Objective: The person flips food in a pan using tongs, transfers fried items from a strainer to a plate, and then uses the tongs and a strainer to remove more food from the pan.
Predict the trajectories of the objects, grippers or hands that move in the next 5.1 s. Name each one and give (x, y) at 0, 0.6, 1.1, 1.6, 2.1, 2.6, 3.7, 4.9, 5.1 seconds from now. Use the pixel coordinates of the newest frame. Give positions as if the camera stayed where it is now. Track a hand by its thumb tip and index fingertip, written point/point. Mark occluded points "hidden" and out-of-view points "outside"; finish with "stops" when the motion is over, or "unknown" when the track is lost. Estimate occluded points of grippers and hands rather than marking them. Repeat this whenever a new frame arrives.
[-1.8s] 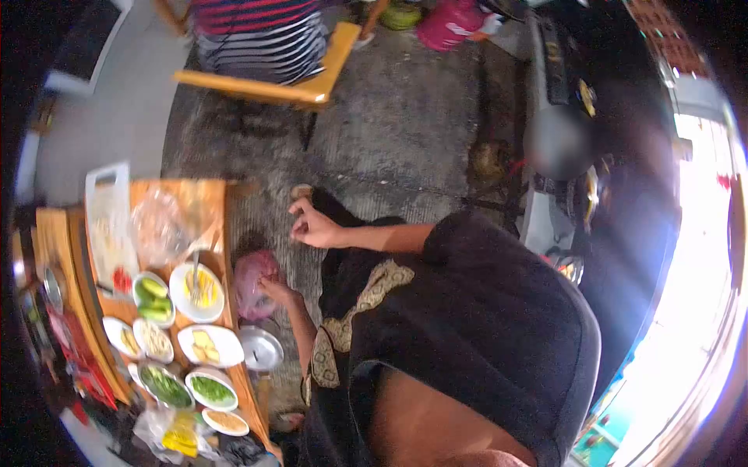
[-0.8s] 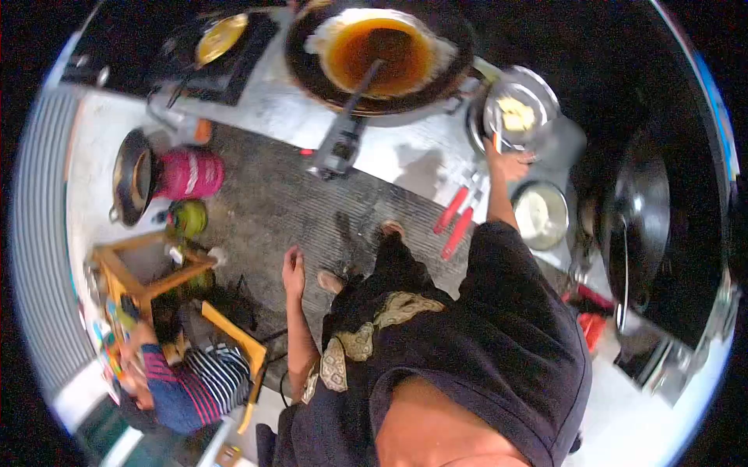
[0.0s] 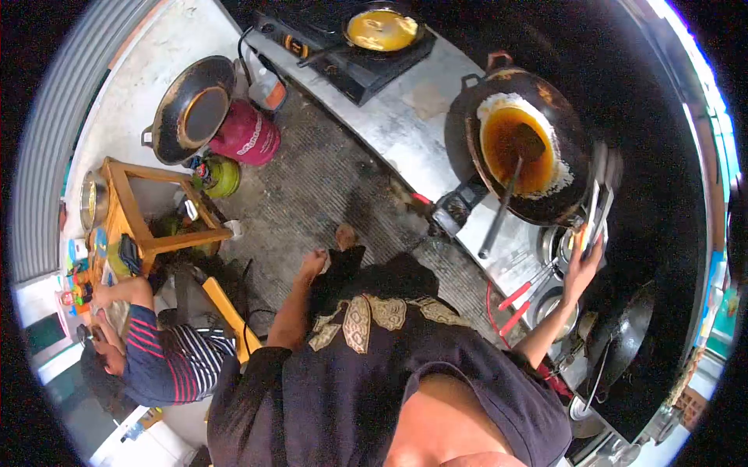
metal tongs with orange grips: (597, 204) (394, 32) (393, 25) (408, 28) (380, 26) (386, 27) (392, 13) (405, 15) (409, 23)
left hand: (324, 251)/(321, 257) (289, 259)/(290, 256) (297, 227)/(298, 229) (287, 203)/(290, 208) (282, 210)/(283, 215) (284, 213)/(287, 217) (283, 211)/(286, 215) (291, 215)/(291, 218) (285, 207)/(288, 210)
right hand: (577, 238)/(595, 232) (430, 52)/(425, 34) (428, 43)/(421, 29) (435, 47)/(440, 49) (419, 47)/(418, 32) (424, 44)/(426, 37) (419, 27)/(421, 34) (427, 39)/(445, 27) (427, 50)/(449, 40)

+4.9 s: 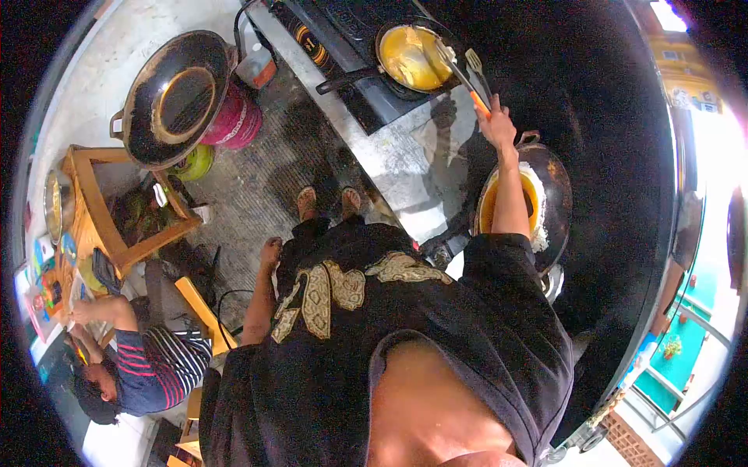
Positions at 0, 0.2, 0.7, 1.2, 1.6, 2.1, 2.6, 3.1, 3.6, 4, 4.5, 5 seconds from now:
metal tongs with orange grips: (470, 84) (466, 86) (473, 92) (470, 83) (468, 72) (467, 68) (465, 63) (468, 71) (434, 91) (434, 90) (442, 80) (451, 79)
battered food slice: (405, 73) (405, 73) (405, 73) (405, 73) (405, 73) (405, 73) (405, 73) (405, 73) (405, 73) (405, 72) (418, 60) (418, 61)
battered food slice: (447, 57) (447, 57) (447, 57) (449, 54) (444, 46) (437, 44) (435, 48) (435, 55) (437, 57) (437, 57) hidden hidden
right hand: (476, 107)/(497, 95) (467, 113)/(491, 103) (484, 117)/(496, 98) (479, 109)/(490, 93) (481, 100)/(488, 96) (483, 90)/(488, 93) (478, 82)/(486, 75) (482, 91)/(491, 83) (456, 113)/(465, 101) (455, 113)/(460, 94) (461, 102)/(467, 98) (470, 107)/(478, 96)

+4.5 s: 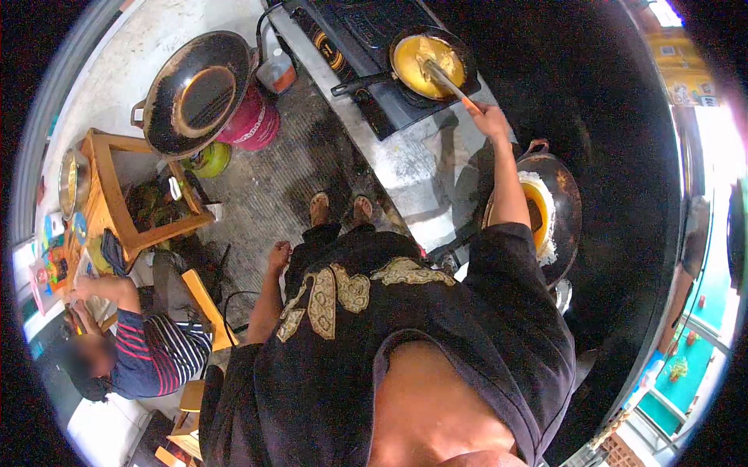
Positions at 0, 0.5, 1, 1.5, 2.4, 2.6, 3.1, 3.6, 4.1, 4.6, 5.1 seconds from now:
metal tongs with orange grips: (452, 88) (460, 86) (453, 88) (472, 95) (486, 84) (469, 82) (481, 87) (474, 76) (462, 66) (461, 73) (459, 76)
battered food slice: (429, 67) (427, 67) (429, 66) (436, 67) (442, 87) stops
right hand: (470, 109)/(476, 106) (478, 113)/(486, 102) (472, 117)/(477, 107) (491, 106)/(485, 116) (501, 100)/(508, 108) (487, 98)/(495, 100) (495, 102)/(505, 110) (486, 90)/(495, 91) (471, 80)/(485, 88) (474, 83)/(486, 92) (475, 81)/(478, 95)

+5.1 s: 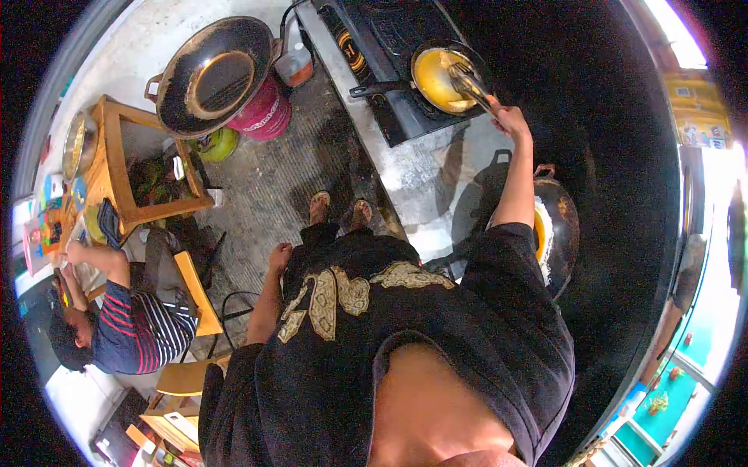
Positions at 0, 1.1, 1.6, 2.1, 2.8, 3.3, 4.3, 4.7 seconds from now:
metal tongs with orange grips: (477, 93) (476, 82) (481, 83) (486, 78) (477, 77) (475, 68) (479, 77) (457, 75)
right hand: (492, 100)/(493, 114) (487, 85)/(485, 102) (490, 82)/(488, 102) (497, 86)/(500, 103) (483, 78)/(486, 99) (485, 78)/(488, 91) (490, 80)/(488, 100) (470, 77)/(469, 97)

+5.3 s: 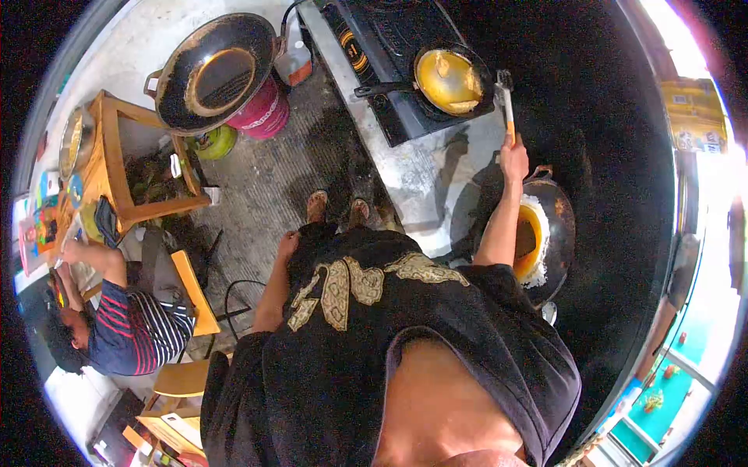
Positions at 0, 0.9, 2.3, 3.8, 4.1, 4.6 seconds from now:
metal tongs with orange grips: (508, 112) (490, 101) (474, 95) (479, 83) (479, 84) (467, 90)
left hand: (298, 232)/(297, 232) (292, 247)/(292, 248) stops
right hand: (509, 130)/(513, 138) (502, 124)/(510, 116) (487, 120)/(495, 102) (496, 102)/(503, 97) (495, 101)/(500, 100) (485, 111)/(489, 94)

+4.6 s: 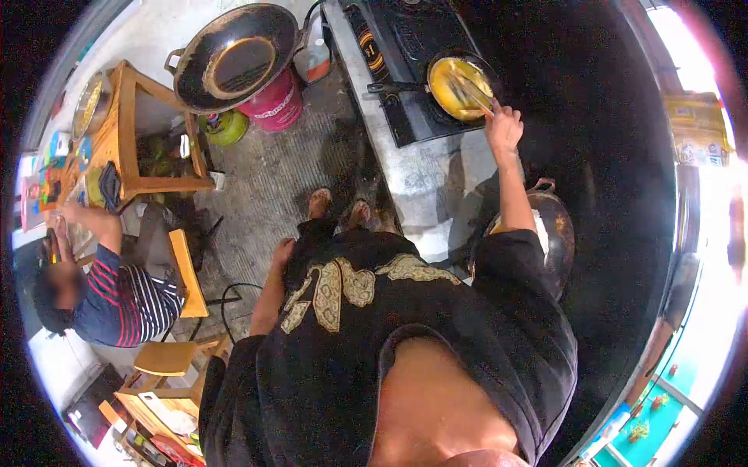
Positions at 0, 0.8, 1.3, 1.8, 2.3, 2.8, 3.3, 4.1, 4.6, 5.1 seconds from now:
metal tongs with orange grips: (477, 96) (478, 97) (474, 93) (499, 106) (483, 93) (500, 107) (511, 124) (494, 400) (490, 389) (499, 391)
left hand: (294, 240)/(294, 239) (293, 241)/(293, 241) (293, 241)/(291, 241) (292, 242)/(290, 241) (291, 243)/(291, 243) (296, 240)/(296, 241) (291, 230)/(289, 231) (293, 254)/(295, 249) (364, 324)/(360, 321) (407, 361)/(404, 354)
right hand: (493, 117)/(498, 101) (492, 122)/(497, 106) (487, 117)/(493, 106) (508, 124)/(514, 115) (494, 112)/(499, 98) (510, 129)/(516, 119) (507, 149)/(511, 148) (476, 409)/(478, 396) (478, 400)/(474, 394) (493, 395)/(489, 393)

